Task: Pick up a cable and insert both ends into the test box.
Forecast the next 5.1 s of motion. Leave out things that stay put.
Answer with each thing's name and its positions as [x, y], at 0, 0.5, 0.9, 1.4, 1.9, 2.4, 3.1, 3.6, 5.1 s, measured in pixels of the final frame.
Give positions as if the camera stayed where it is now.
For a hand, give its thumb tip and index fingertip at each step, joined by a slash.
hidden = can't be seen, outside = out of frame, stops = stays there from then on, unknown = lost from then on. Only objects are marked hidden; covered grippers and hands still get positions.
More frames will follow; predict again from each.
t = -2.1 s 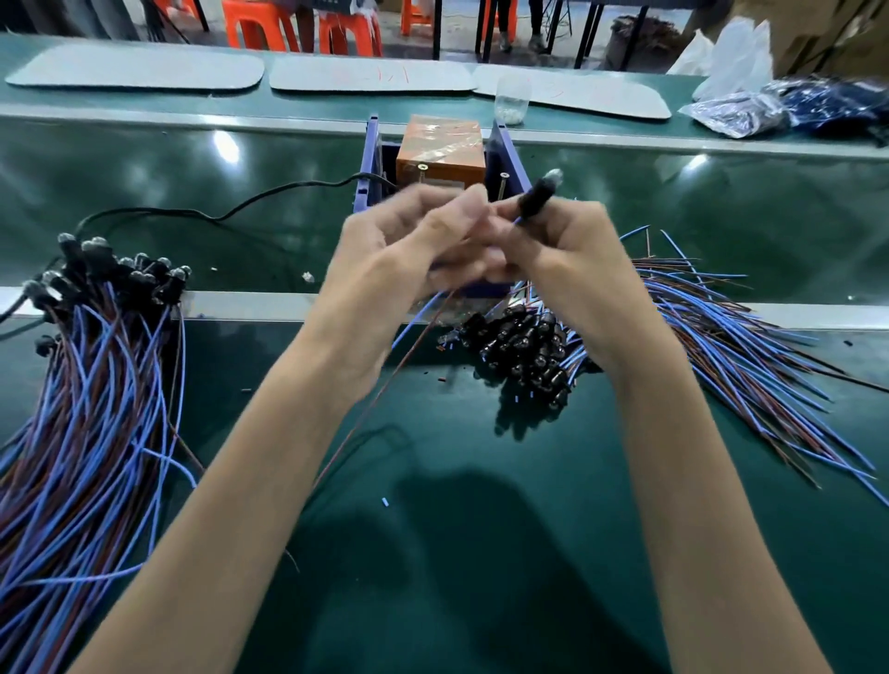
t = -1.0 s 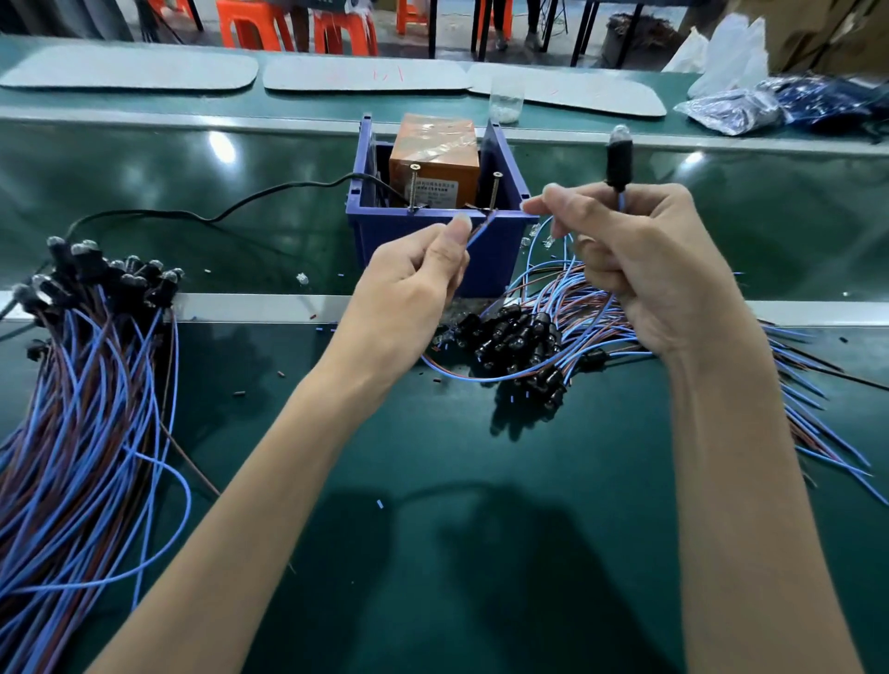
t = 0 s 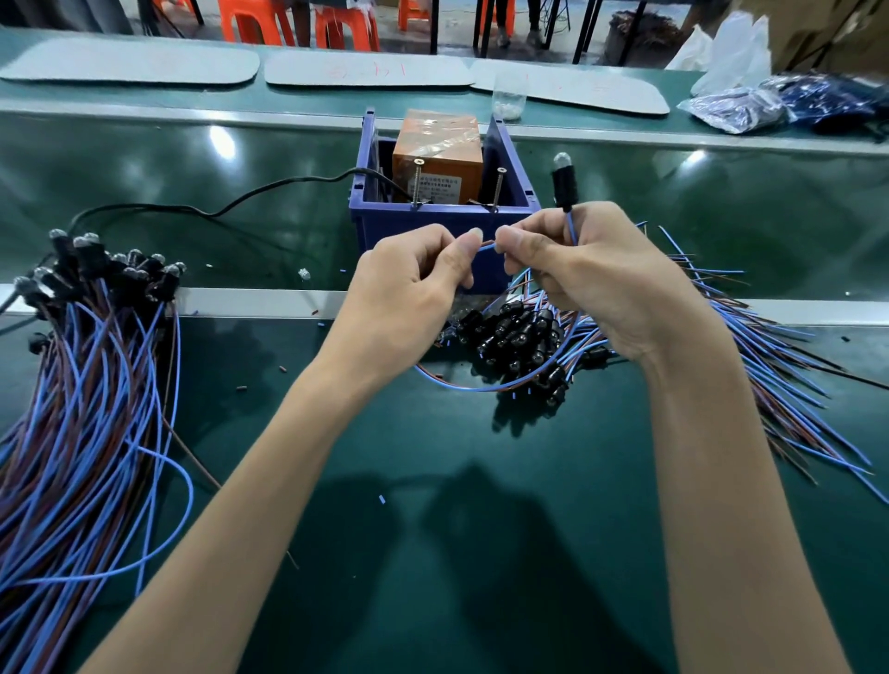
blue and brown cable with bulb socket: [493, 388] [491, 382] [485, 372] [480, 344] [493, 343] [501, 388] [528, 344] [543, 313] [540, 316]
left hand: [477, 230]/[463, 287] [472, 224]/[457, 284] [471, 224]/[450, 287] [408, 166]/[406, 242] [428, 221]/[463, 238] [456, 200]/[472, 187] [377, 208]/[386, 184] [366, 218]/[356, 193] [366, 248]/[381, 217]
right hand: [497, 228]/[501, 253] [489, 238]/[496, 254] [494, 237]/[498, 246] [547, 202]/[553, 208] [641, 114]/[526, 162] [439, 270]/[437, 260] [531, 180]/[542, 185] [589, 195]/[576, 189] [563, 232]/[546, 210]

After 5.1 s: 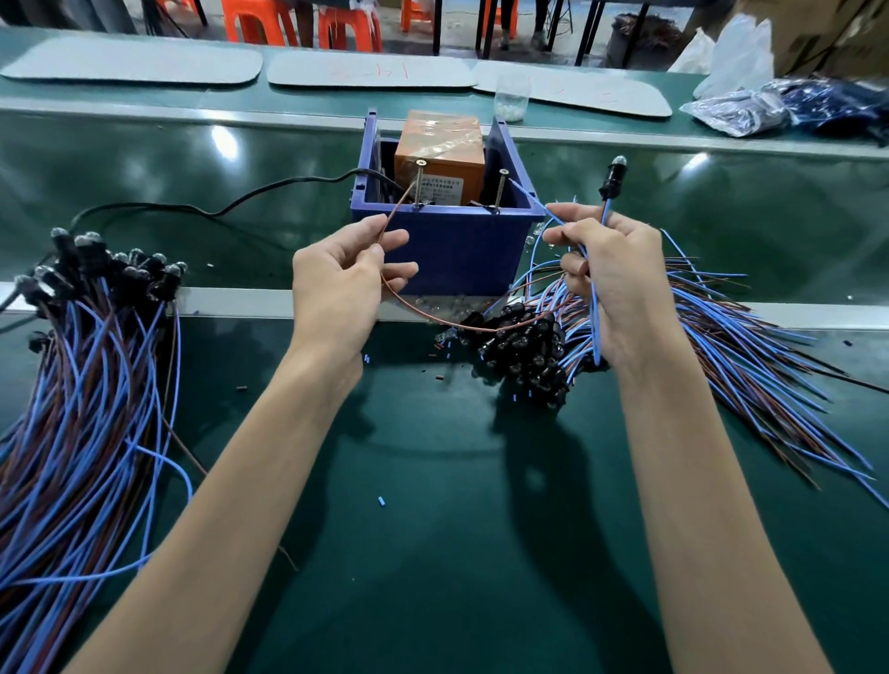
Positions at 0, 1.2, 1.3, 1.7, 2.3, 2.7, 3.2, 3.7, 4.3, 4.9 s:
blue and brown cable with bulb socket: [542, 318] [540, 315] [540, 315] [539, 314] [536, 321] [538, 322] [541, 324] [581, 314] [631, 257] hidden
left hand: [368, 249]/[383, 218] [373, 256]/[399, 225] [374, 257]/[400, 225] [372, 255]/[399, 225] [385, 254]/[411, 224] [385, 253]/[410, 225] [388, 254]/[412, 224] [423, 332]/[426, 325] [276, 299]/[237, 298] [279, 333]/[279, 315]
right hand: [565, 234]/[548, 212] [564, 239]/[538, 223] [562, 238]/[535, 226] [561, 238]/[533, 228] [562, 236]/[536, 212] [560, 236]/[532, 220] [571, 227]/[542, 213] [719, 141]/[666, 166] [634, 256]/[594, 229] [548, 267]/[525, 257]

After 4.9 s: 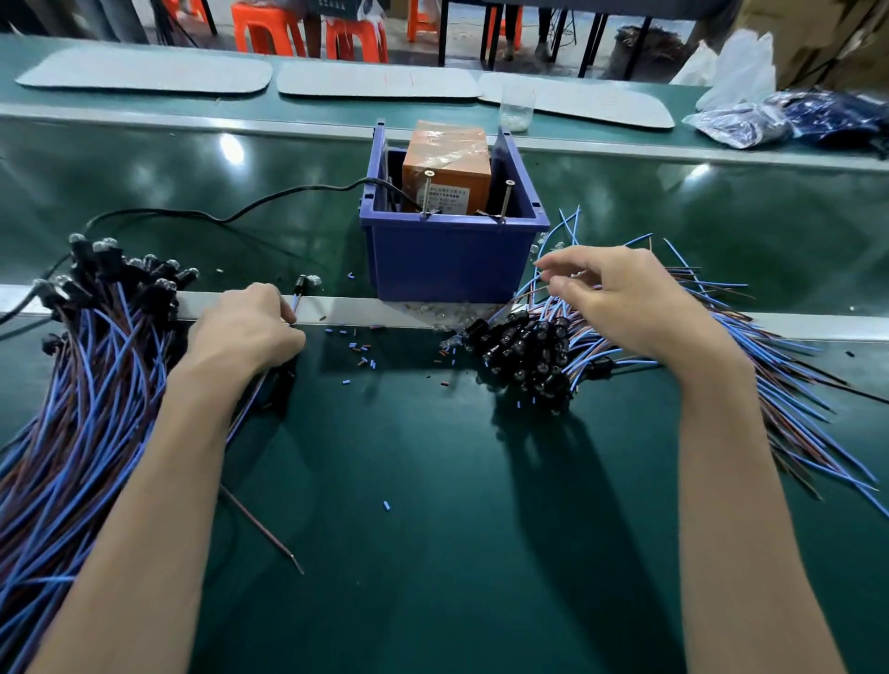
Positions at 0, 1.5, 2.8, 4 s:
blue and brown cable with bulb socket: [250, 400] [498, 288] [512, 380] [481, 386]
left hand: [286, 338]/[287, 320] [338, 220]/[389, 210] [476, 269]/[498, 305] [456, 248]/[448, 300]
right hand: [552, 276]/[530, 266] [607, 152]/[576, 175] [533, 212]/[533, 228] [487, 226]/[489, 246]

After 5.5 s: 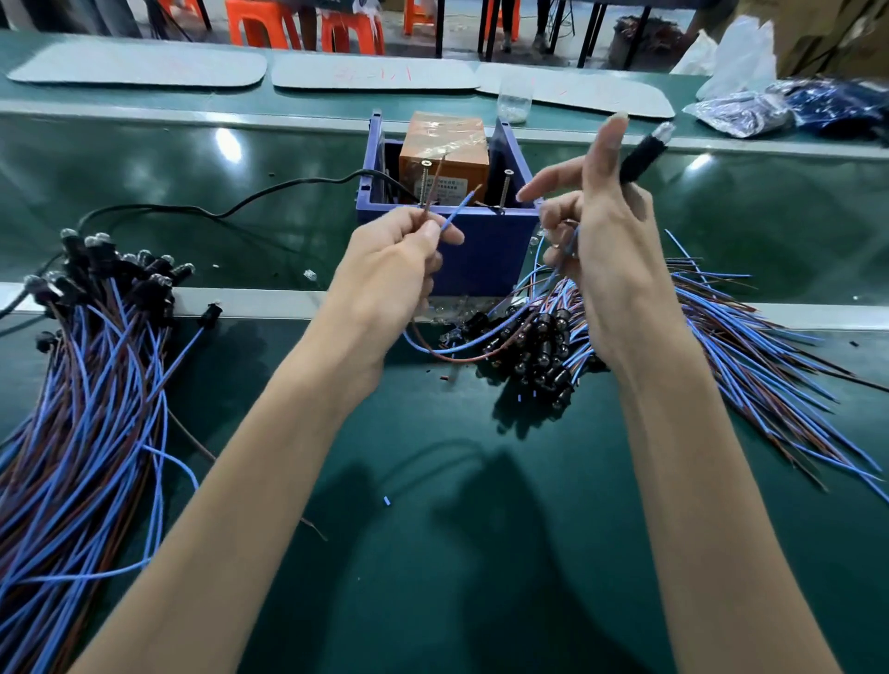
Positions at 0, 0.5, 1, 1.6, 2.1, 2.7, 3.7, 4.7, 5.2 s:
blue and brown cable with bulb socket: [486, 345] [490, 387] [530, 346] [552, 327] [544, 333] [543, 335] [546, 334] [534, 397] [544, 270]
left hand: [430, 225]/[459, 244] [439, 206]/[473, 195] [382, 251]/[400, 220] [375, 235]/[389, 212] [378, 240]/[398, 224] [381, 240]/[401, 222] [384, 244]/[407, 219] [425, 269]/[461, 266] [309, 297]/[317, 309]
right hand: [606, 122]/[519, 206] [444, 243]/[442, 255] [575, 237]/[544, 216] [574, 223]/[563, 205] [557, 229]/[539, 213] [552, 232]/[532, 216] [547, 237]/[535, 226] [545, 196]/[500, 224] [689, 119]/[638, 141]

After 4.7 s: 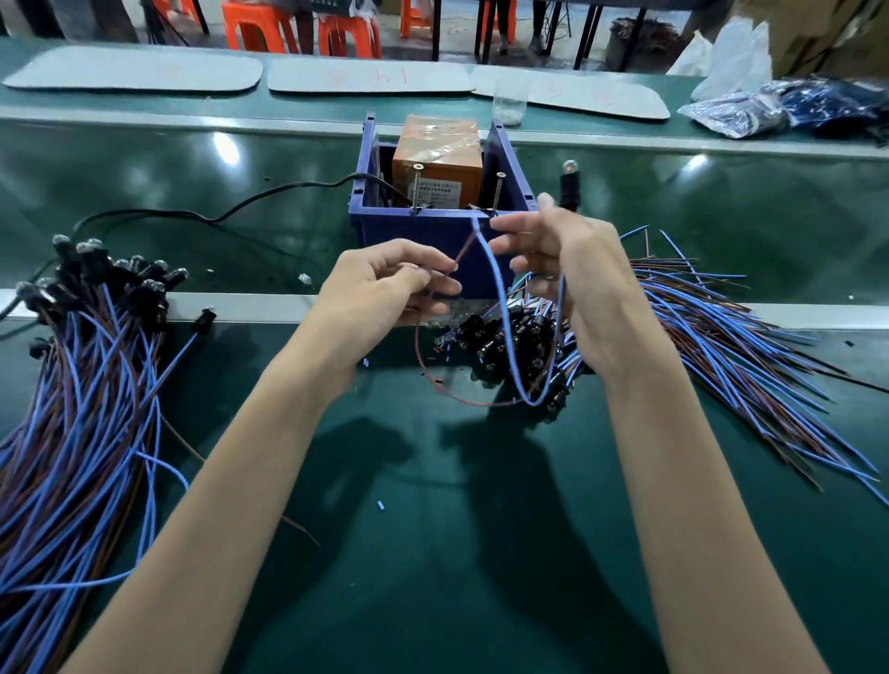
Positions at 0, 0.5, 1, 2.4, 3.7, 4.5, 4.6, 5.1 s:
blue and brown cable with bulb socket: [528, 400] [537, 272] [666, 116] hidden hidden hidden hidden hidden
blue and brown cable with bulb socket: hidden hidden hidden [438, 238] [483, 396] [482, 400] [482, 399] [480, 388]
left hand: [418, 273]/[453, 269] [303, 301]/[311, 313] [265, 335]/[253, 304] [420, 183]/[505, 277] [475, 265]/[474, 333] [464, 245]/[466, 285] [464, 244]/[467, 284] [444, 232]/[449, 270]
right hand: [537, 198]/[493, 227] [679, 121]/[628, 143] [588, 218]/[571, 191] [497, 174]/[480, 204] [490, 224]/[493, 228] [488, 220]/[493, 225] [487, 223]/[490, 226] [507, 211]/[506, 220]

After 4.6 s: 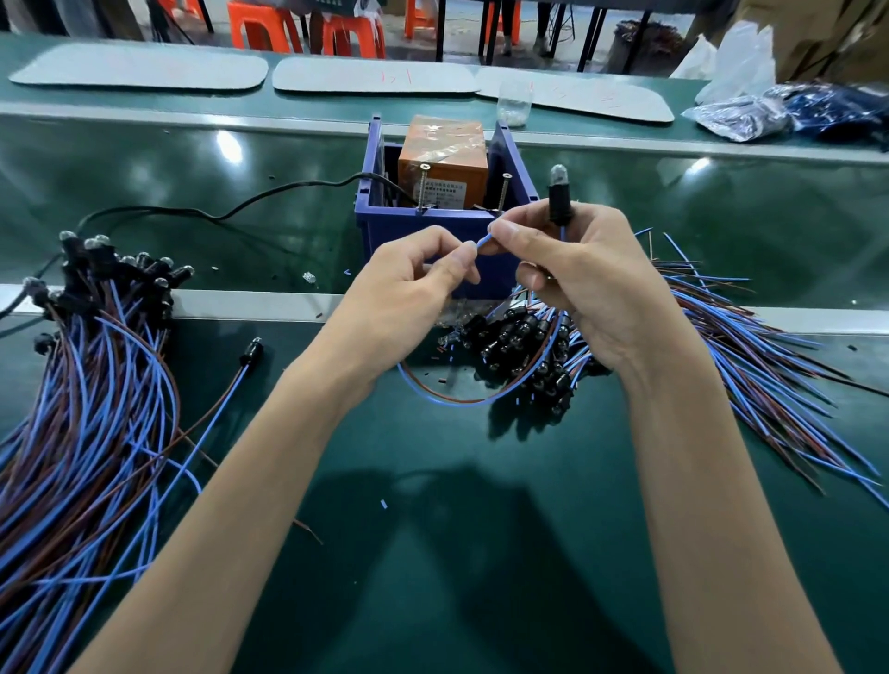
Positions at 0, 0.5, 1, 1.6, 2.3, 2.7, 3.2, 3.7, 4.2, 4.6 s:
blue and brown cable with bulb socket: [486, 399] [484, 388] [485, 361] [485, 369] [509, 345] stops
left hand: [470, 245]/[472, 284] [450, 232]/[455, 270] [433, 188]/[468, 189] [386, 199]/[411, 187] [375, 232]/[378, 228] [380, 240]/[382, 200] [376, 241]/[389, 221] [377, 247]/[400, 228] stops
right hand: [493, 223]/[496, 227] [513, 212]/[512, 221] [515, 175]/[477, 206] [518, 195]/[508, 207] [574, 222]/[559, 200] [566, 229]/[549, 210] [550, 234]/[533, 219] [545, 236]/[529, 221] [554, 241]/[532, 230] [553, 243]/[528, 230]

